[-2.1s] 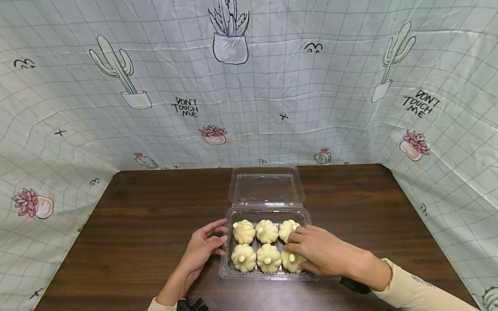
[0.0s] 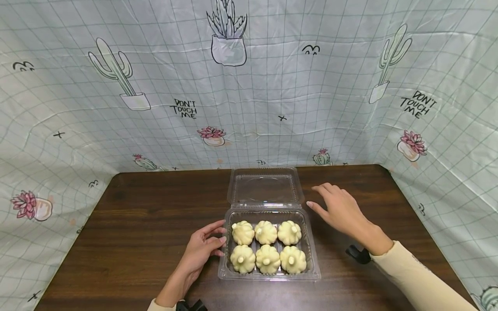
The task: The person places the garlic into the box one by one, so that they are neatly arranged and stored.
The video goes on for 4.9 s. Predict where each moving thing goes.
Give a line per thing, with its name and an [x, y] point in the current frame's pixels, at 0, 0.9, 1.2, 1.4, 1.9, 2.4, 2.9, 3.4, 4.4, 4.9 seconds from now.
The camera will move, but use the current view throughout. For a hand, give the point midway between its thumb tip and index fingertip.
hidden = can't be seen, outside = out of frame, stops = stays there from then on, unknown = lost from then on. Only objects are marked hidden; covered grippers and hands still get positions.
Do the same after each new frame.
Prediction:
right hand: [311, 195] [302, 198] stops

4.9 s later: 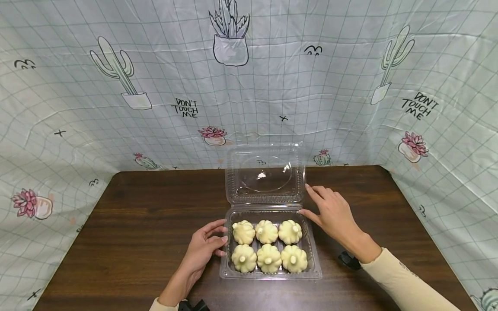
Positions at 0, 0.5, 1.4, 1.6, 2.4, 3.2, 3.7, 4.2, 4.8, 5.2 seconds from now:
clear plastic clamshell box: [268, 219] [267, 221] [270, 237] [270, 238] [270, 241] [267, 238] [263, 230] [259, 222] [255, 214] [254, 211]
left hand: [229, 228] [229, 228] [228, 228] [226, 226] [228, 223] [227, 223] [223, 218] [219, 211] [218, 204] [218, 201]
right hand: [303, 198] [303, 200] [315, 213] [318, 215] [315, 218] [313, 215] [310, 222] [307, 228] [303, 228] [300, 230]

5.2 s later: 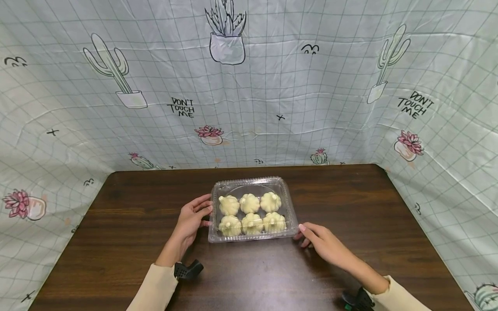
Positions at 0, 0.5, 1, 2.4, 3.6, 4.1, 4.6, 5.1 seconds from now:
left hand: [215, 201] [215, 199] [215, 200] [223, 237] stops
right hand: [297, 229] [290, 231] [286, 233] [286, 234] [285, 234] [285, 233] stops

